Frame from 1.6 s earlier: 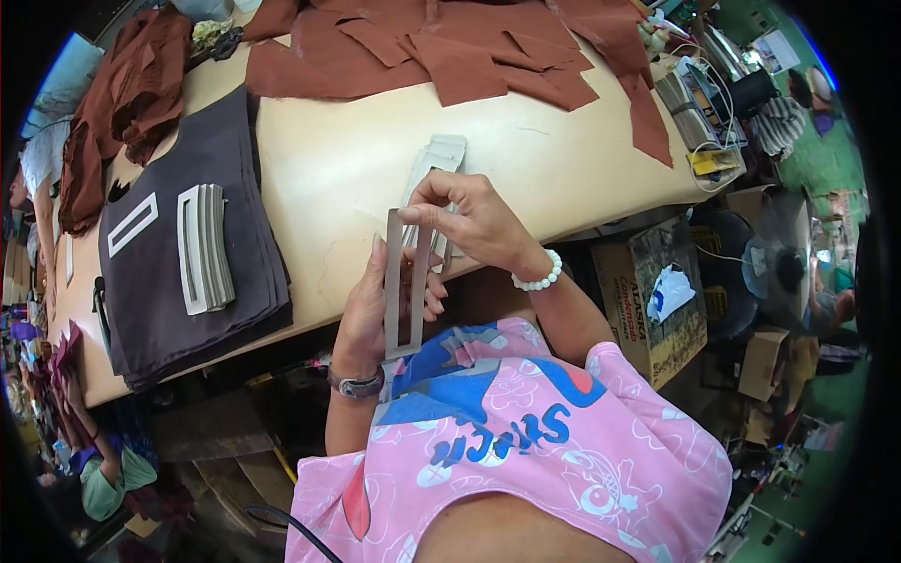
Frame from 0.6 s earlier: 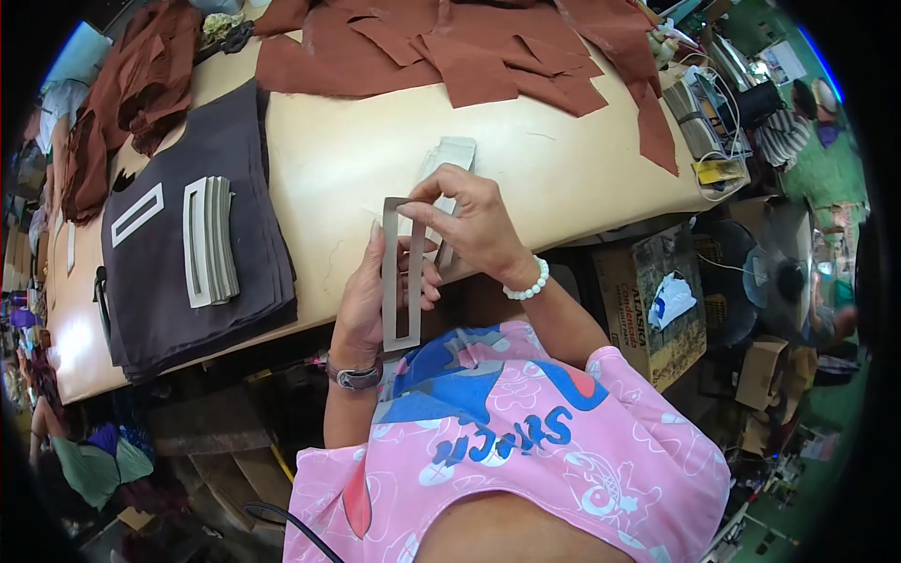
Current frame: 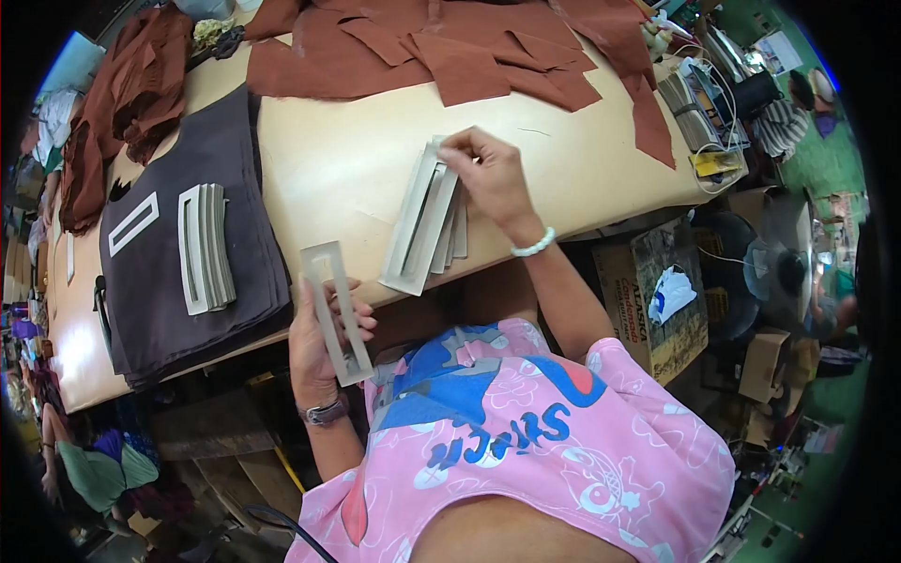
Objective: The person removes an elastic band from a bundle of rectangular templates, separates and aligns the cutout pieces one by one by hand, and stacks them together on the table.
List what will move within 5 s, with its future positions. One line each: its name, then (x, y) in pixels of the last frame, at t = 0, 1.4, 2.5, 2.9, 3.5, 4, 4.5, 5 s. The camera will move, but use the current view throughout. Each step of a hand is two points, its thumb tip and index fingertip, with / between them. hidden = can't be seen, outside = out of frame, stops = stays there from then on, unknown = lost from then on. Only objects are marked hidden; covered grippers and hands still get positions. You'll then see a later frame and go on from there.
stack of grey slotted templates: (439, 225) (435, 193) (444, 215) (439, 214) (426, 195) (422, 181) stops
bundle of grey slotted templates: hidden hidden hidden hidden hidden (190, 235) (179, 238) (172, 256)
left hand: (297, 280)/(351, 283) (414, 236)/(400, 171) (400, 246)/(386, 205) (385, 247)/(388, 205) (324, 232)/(290, 208) (201, 233)/(168, 236) (186, 242)/(156, 242) (170, 246)/(154, 252)
right hand: (442, 154)/(444, 154) (456, 168)/(463, 146) (499, 220)/(491, 180) (492, 216)/(477, 175) (466, 146)/(444, 119) (443, 134)/(439, 106) (425, 150)/(420, 122) (333, 200)/(325, 172)

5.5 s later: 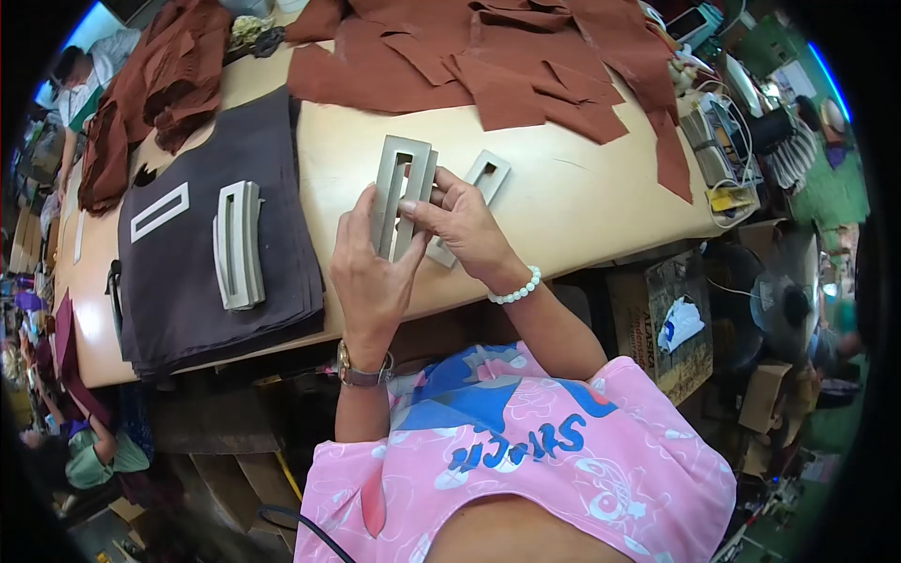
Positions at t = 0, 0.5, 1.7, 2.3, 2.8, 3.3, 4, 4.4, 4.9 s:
bundle of grey slotted templates: (401, 200) (417, 239) (418, 273) (402, 282) (409, 285) (366, 288) (397, 288) (384, 291) (419, 284)
left hand: (420, 234)/(371, 187) (404, 246)/(407, 229) (401, 248)/(438, 246) (380, 255)/(422, 251) (390, 257)/(427, 252) (344, 271)/(380, 260) (364, 257)/(422, 256) (347, 262)/(406, 264) (386, 252)/(445, 262)
right hand: (407, 205)/(399, 178) (430, 219)/(416, 189) (470, 203)/(469, 202) (477, 178)/(484, 164) (458, 224)/(455, 216) (497, 161)/(501, 153) (486, 170)/(479, 171) (479, 179)/(491, 168) (447, 233)/(450, 218)

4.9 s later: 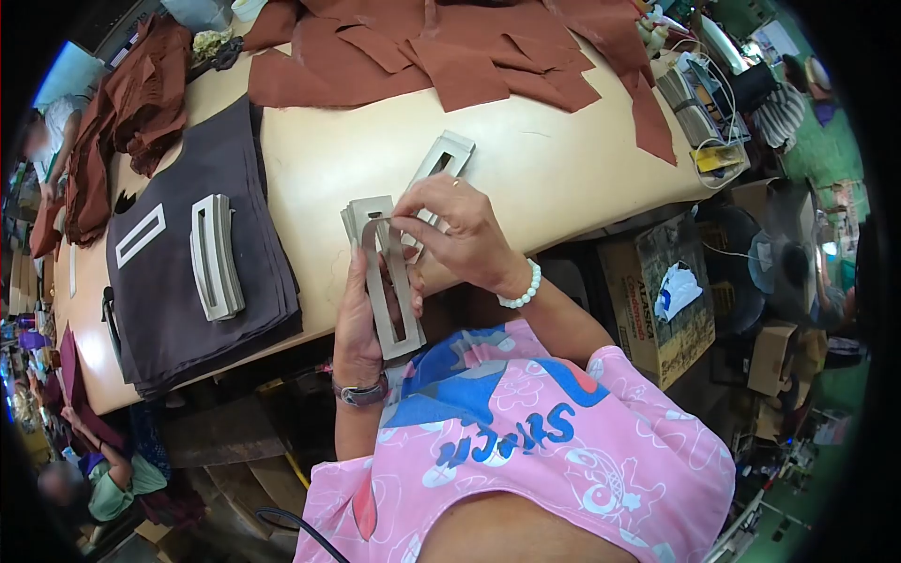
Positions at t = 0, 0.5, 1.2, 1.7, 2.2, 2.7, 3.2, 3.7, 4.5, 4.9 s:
bundle of grey slotted templates: (384, 276) (349, 291) (361, 278) (392, 266) (350, 287) (385, 276) (337, 296) (392, 281) (389, 283) (384, 288)
left hand: (348, 247)/(409, 251) (311, 267)/(370, 261) (324, 252)/(385, 252) (360, 235)/(423, 244) (306, 266)/(363, 261) (351, 244)/(414, 251) (294, 274)/(354, 266) (365, 248)/(426, 253) (354, 253)/(420, 261) (347, 258)/(413, 266)
right hand: (402, 222)/(403, 205) (443, 161)/(453, 153) (446, 140)/(439, 141) (407, 201)/(404, 177) (457, 135)/(454, 138) (392, 221)/(388, 196) (452, 142)/(453, 144) (402, 220)/(396, 198) (400, 219)/(401, 195) (419, 207)/(416, 197)

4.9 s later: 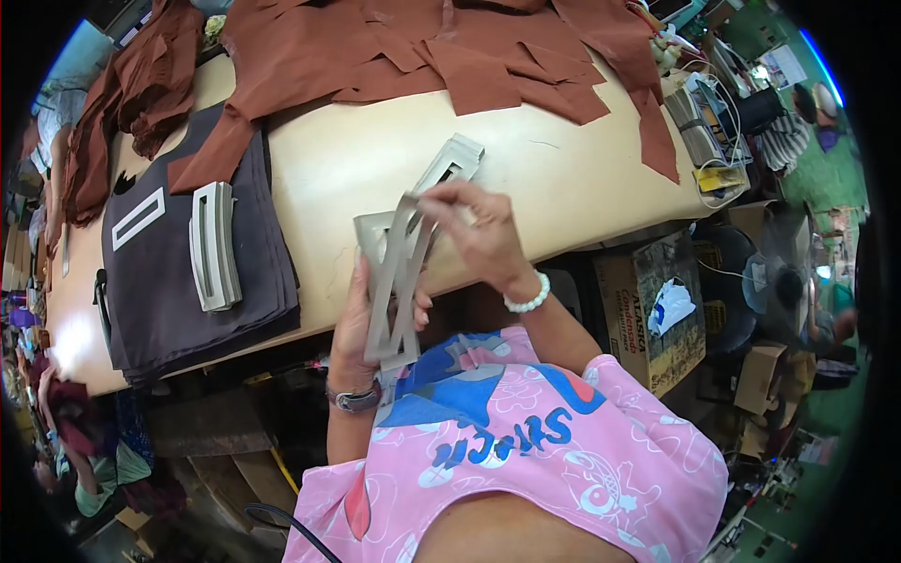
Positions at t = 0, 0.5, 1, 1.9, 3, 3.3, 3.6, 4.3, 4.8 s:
bundle of grey slotted templates: (387, 289) (388, 291) (395, 287) (368, 288) (328, 302) (361, 289) (399, 287) (402, 288) (357, 296)
left hand: (351, 255)/(417, 268) (354, 253)/(418, 266) (359, 249)/(418, 262) (329, 257)/(397, 264) (287, 275)/(349, 268) (317, 256)/(387, 260) (361, 245)/(430, 263) (366, 249)/(436, 266) (314, 265)/(385, 269)
right hand: (430, 209)/(427, 199) (420, 210)/(420, 185) (403, 241)/(405, 218) (441, 174)/(447, 157) (461, 146)/(453, 141) (436, 176)/(442, 156) (410, 213)/(410, 209) (424, 219)/(421, 205) (456, 164)/(464, 145)

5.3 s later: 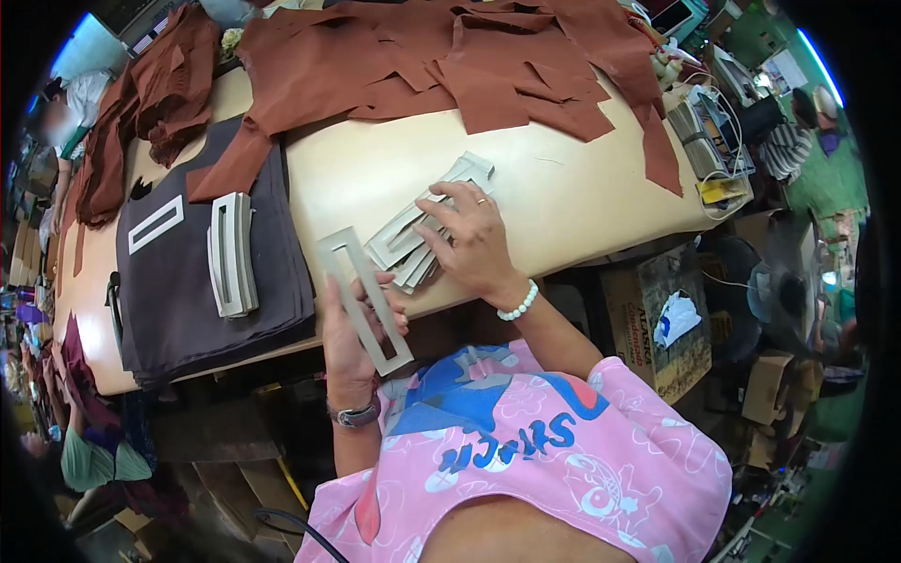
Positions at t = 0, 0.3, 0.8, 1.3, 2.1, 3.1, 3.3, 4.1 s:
stack of grey slotted templates: (420, 225) (420, 225) (420, 225) (420, 225) (437, 214) (457, 222) (456, 225) (442, 232)
bundle of grey slotted templates: (365, 301) (411, 294) (418, 288) (359, 309) hidden hidden hidden hidden
left hand: (320, 277)/(386, 276) (377, 259)/(442, 276) (385, 266)/(447, 286) (324, 285)/(381, 285) (435, 252)/(384, 212) (428, 261)/(425, 213) (437, 262)/(425, 217) (402, 263)/(405, 223)
right hand: (422, 231)/(424, 206) (422, 237)/(420, 217) (447, 215)/(444, 210) (494, 159)/(493, 161) (485, 153)/(483, 149) (492, 229)/(477, 177) (497, 232)/(476, 181) (488, 241)/(470, 211)

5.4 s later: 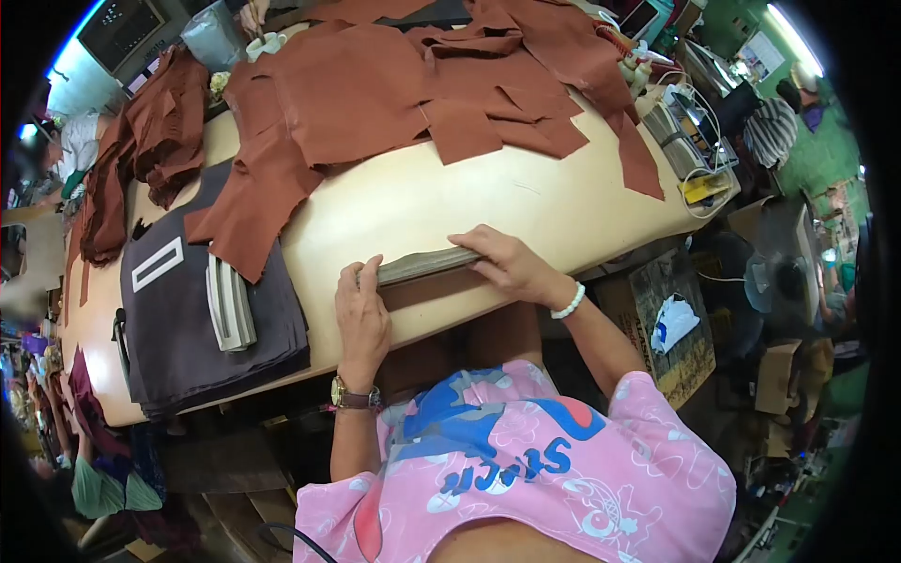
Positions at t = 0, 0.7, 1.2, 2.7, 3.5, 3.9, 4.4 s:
stack of grey slotted templates: (425, 265) (422, 193) stops
bundle of grey slotted templates: hidden hidden hidden (220, 290) (212, 288) (281, 300) (408, 312)
left hand: (374, 291)/(376, 254) (206, 289)/(174, 293) (181, 339)/(175, 337) (232, 289)/(203, 282) (220, 291)/(189, 280) (293, 330)/(254, 295) (375, 284)/(429, 289)
right hand: (477, 264)/(455, 233) (464, 174)/(466, 159) (390, 258)/(381, 228) (376, 307)/(364, 292) (379, 304)/(366, 287) (337, 284)/(334, 256) (407, 273)/(400, 234)

